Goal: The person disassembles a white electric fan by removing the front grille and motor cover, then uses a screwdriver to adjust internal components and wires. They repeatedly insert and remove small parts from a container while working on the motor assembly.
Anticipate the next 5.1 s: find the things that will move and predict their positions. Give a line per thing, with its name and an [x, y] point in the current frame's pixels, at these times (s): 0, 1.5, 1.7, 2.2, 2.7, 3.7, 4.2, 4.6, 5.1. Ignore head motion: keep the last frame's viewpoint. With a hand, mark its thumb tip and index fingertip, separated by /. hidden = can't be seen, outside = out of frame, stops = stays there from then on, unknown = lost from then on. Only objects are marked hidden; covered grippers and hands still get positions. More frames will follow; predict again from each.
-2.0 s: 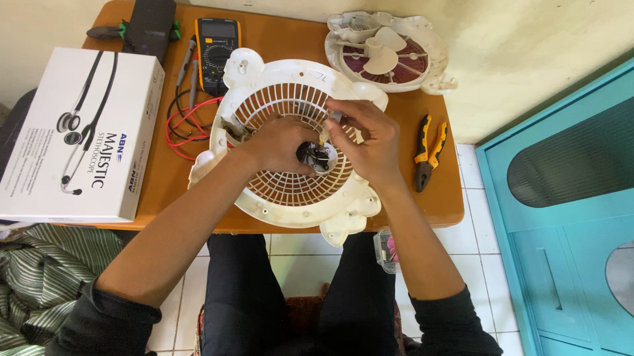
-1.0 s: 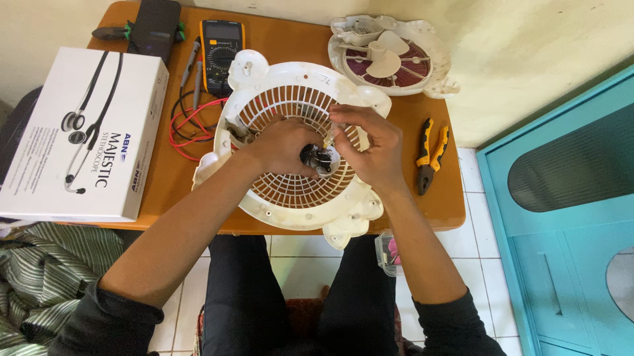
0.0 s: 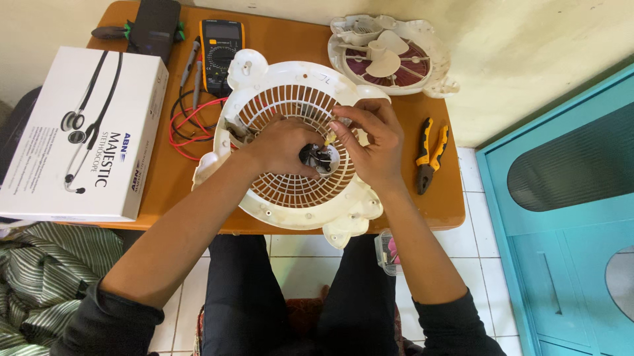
yellow and clear screwdriver: [330, 136] [350, 127] [351, 129] [351, 164] [444, 261] [464, 269] [468, 267] [483, 270] [397, 173]
small screw: hidden hidden hidden [318, 152] [418, 252] hidden hidden hidden hidden
left hand: [314, 181]/[320, 150] [313, 151]/[312, 149] [325, 145]/[328, 137] [313, 156]/[314, 148] [411, 263]/[417, 250] [421, 258]/[425, 251] [422, 259]/[423, 255] [438, 265]/[442, 257] [353, 195]/[356, 183]
right hand: [334, 126]/[338, 109] [358, 102]/[369, 90] [365, 96]/[374, 81] [322, 163]/[321, 157] [422, 257]/[414, 251] [445, 263]/[445, 256] [450, 255]/[449, 254] [491, 255]/[476, 224] [411, 159]/[415, 135]

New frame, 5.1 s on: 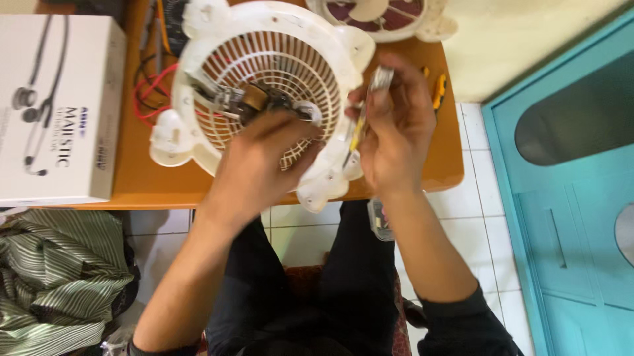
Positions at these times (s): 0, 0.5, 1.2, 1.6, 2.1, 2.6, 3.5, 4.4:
white fan housing with grille: [267, 94] [263, 104] [265, 105] [264, 102] [263, 104] [271, 102] [265, 107] [265, 103]
yellow and clear screwdriver: [364, 117] [300, 103] [302, 104] [301, 100] [293, 102] [293, 104] [291, 106] [294, 113]
black fan motor: [263, 102] [300, 118] [299, 121] [300, 121] hidden hidden hidden hidden
left hand: [314, 148]/[314, 133] [282, 143]/[301, 110] [290, 144]/[306, 117] [292, 143]/[305, 118] [295, 139]/[302, 111] [299, 141]/[318, 100] [297, 139]/[311, 107] [293, 142]/[299, 120]
right hand: [377, 97]/[384, 67] [303, 92]/[303, 65] [307, 95]/[301, 77] [307, 95]/[300, 79] [284, 111]/[287, 85] [293, 104]/[265, 95] [284, 114]/[283, 92] [281, 132]/[278, 104]

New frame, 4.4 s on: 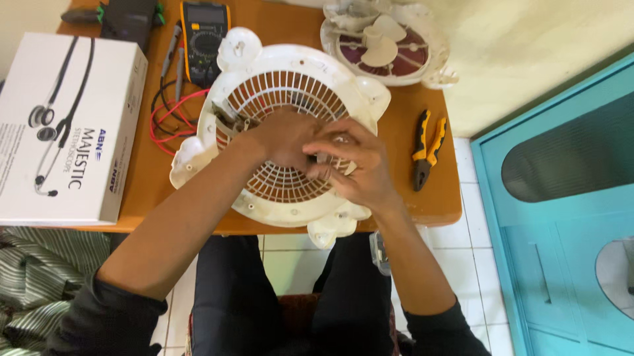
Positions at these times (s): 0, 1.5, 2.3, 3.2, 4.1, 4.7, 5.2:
right hand: [308, 172]/[309, 148] [321, 157]/[312, 142] [319, 159]/[322, 146] [317, 161]/[318, 146] [320, 154]/[321, 138] [336, 143]/[339, 128] [347, 135]/[344, 125]

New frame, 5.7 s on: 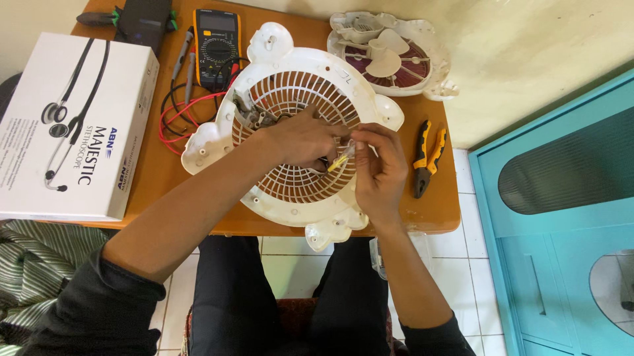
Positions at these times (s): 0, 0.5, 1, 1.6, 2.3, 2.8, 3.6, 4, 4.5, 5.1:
yellow and clear screwdriver: [342, 158] [348, 157] [347, 154] [348, 152] [349, 153] [348, 151] [378, 157] [372, 165] [412, 224] [463, 291]
small screw: hidden hidden hidden hidden hidden hidden [361, 146] [335, 151] [376, 217] [435, 276]
left hand: [316, 175]/[321, 168] [322, 167]/[317, 165] [322, 173]/[321, 170] [321, 174]/[326, 168] [322, 167]/[323, 167] [322, 172]/[322, 166] [348, 154]/[355, 146] [328, 162]/[330, 146] [374, 219]/[373, 197] [431, 279]/[436, 269]
right hand: [359, 142]/[355, 134] [363, 136]/[361, 129] [364, 133]/[361, 124] [367, 131]/[364, 124] [365, 132]/[364, 125] [366, 131]/[364, 123] [382, 112]/[372, 106] [346, 161]/[338, 151] [382, 223]/[386, 210] [440, 286]/[443, 277]

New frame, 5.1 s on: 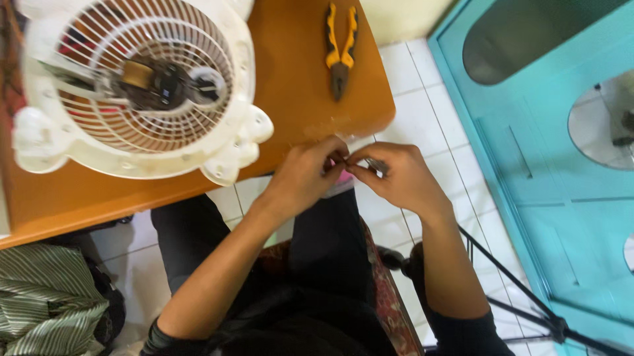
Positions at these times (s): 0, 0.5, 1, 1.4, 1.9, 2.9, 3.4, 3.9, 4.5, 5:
white fan housing with grille: [139, 81] [139, 81] [139, 81] [139, 81] [139, 81] [139, 81] [139, 81] [139, 56] [124, 56] [124, 56]
yellow and clear screwdriver: [375, 167] [379, 162] [375, 157] [313, 122] [249, 85] [145, 23] [148, 7] outside [153, 11] [162, 26]
black fan motor: [154, 83] [154, 83] [154, 83] [154, 83] [145, 67] [129, 34] [129, 23] [130, 10] [128, 39] [139, 59]
left hand: [342, 167]/[344, 154] [350, 168]/[349, 154] [345, 159]/[345, 149] [273, 140]/[271, 122] [117, 105]/[117, 38] [106, 49]/[86, 2] [98, 69]/outside [98, 71]/outside [137, 68]/outside [129, 79]/[105, 45]
right hand: [352, 171]/[352, 160] [361, 166]/[357, 157] [355, 161]/[353, 151] [278, 124]/[274, 106] [158, 99]/[142, 34] [132, 57]/[145, 33] [129, 40]/[142, 19] [128, 20]/outside [136, 44]/[140, 15] [150, 41]/[158, 42]

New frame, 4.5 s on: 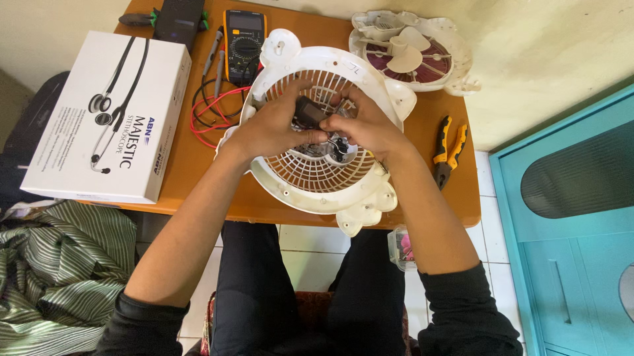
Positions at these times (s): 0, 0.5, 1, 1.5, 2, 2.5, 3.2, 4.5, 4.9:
yellow and clear screwdriver: [347, 107] [344, 116] [361, 136] [377, 157] [393, 176] [395, 174] [397, 170] [392, 168] [408, 128]
black fan motor: [310, 113] [308, 127] [309, 130] [313, 135] [313, 140] [321, 135] [322, 135] [318, 141] [312, 138]
left hand: [324, 142]/[309, 82] [310, 145]/[307, 119] [310, 148]/[308, 121] [314, 151]/[313, 122] [311, 158]/[312, 131] [319, 153]/[315, 124] [319, 151]/[313, 123] [313, 154]/[313, 130] [312, 156]/[312, 130]
right hand: [327, 125]/[332, 104] [334, 124]/[332, 123] [352, 154]/[346, 143] [345, 151]/[345, 142] [355, 133]/[351, 128] [346, 157]/[349, 141] [343, 155]/[342, 145] [353, 123]/[348, 116] [397, 83]/[396, 70]

